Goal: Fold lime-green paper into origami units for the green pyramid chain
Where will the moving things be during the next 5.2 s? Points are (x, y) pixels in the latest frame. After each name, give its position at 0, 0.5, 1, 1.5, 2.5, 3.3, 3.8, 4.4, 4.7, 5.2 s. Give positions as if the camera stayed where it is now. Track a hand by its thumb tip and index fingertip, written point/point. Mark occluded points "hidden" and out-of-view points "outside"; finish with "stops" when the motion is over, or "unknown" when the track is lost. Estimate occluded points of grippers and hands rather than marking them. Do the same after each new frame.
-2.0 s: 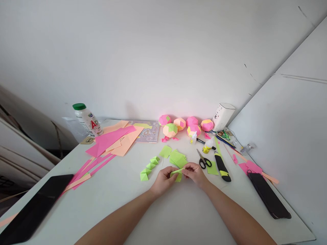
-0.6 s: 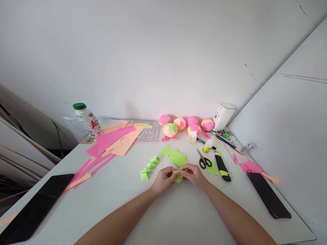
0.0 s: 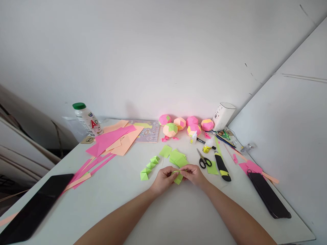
left hand: (179, 172)/(180, 175) (179, 172)/(180, 176) (179, 172)/(180, 176) (178, 170)/(179, 177) (177, 173)/(175, 176) (179, 173)/(177, 177) (177, 174)/(174, 176) (174, 170)/(171, 173) (175, 168)/(172, 172) (174, 167)/(175, 167)
right hand: (181, 172)/(179, 171) (181, 172)/(179, 172) (181, 172)/(179, 173) (181, 172)/(179, 172) (180, 174)/(180, 176) (181, 174)/(181, 175) (183, 174)/(183, 175) (187, 167)/(188, 170) (184, 168)/(184, 170) (184, 168)/(185, 171)

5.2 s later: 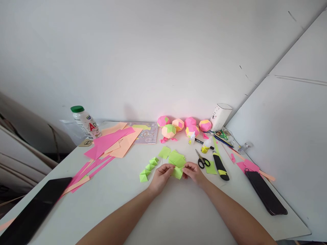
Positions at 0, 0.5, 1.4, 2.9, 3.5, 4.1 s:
left hand: (173, 167)/(174, 168) (177, 172)/(176, 163) (177, 171)/(173, 169) (178, 174)/(180, 168) (179, 174)/(184, 173) (178, 174)/(182, 168)

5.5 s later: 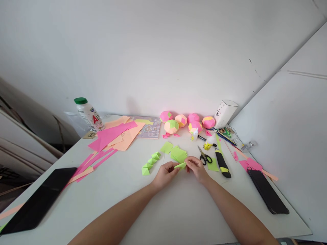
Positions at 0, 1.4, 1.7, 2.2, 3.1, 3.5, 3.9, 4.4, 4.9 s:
small lime-green origami paper: (180, 166) (180, 169) (180, 171) (179, 170) (180, 169) (180, 172) (180, 170) (179, 173) (181, 174)
left hand: (180, 168)/(181, 167) (180, 168)/(180, 171) (180, 169)/(178, 172) (177, 166)/(174, 170) (176, 166)/(173, 170) (179, 169)/(177, 172) (178, 166)/(175, 169) (178, 166)/(177, 172) (180, 168)/(180, 168)
right hand: (186, 162)/(185, 164) (182, 168)/(181, 168) (181, 169)/(180, 169) (182, 167)/(182, 168) (186, 164)/(188, 166) (181, 170)/(182, 172) (184, 166)/(184, 168) (182, 168)/(184, 171) (181, 169)/(182, 172)

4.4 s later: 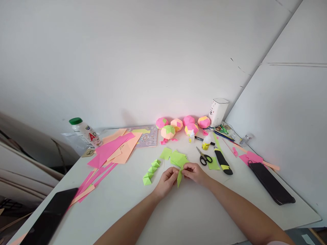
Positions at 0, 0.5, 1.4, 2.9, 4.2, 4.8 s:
left hand: (178, 170)/(178, 176) (180, 172)/(180, 172) (178, 173)/(177, 170) (180, 174)/(184, 171) (181, 172)/(179, 172) (180, 171)/(179, 174)

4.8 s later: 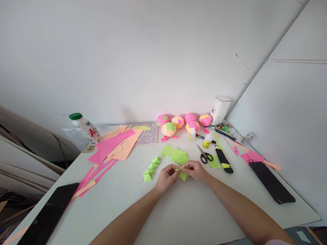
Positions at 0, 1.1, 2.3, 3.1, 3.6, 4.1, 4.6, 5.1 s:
small lime-green origami paper: (182, 174) (183, 175) (181, 174) (181, 171) (178, 168) (178, 171) (178, 173) (178, 174)
left hand: (181, 169)/(179, 172) (181, 170)/(179, 172) (178, 169)/(175, 172) (176, 165)/(174, 165) (176, 165)/(175, 163) (177, 166)/(176, 162) (178, 168)/(177, 165) (177, 167)/(174, 163)
right hand: (182, 170)/(181, 170) (182, 171)/(182, 171) (186, 165)/(188, 167) (184, 167)/(183, 167) stops

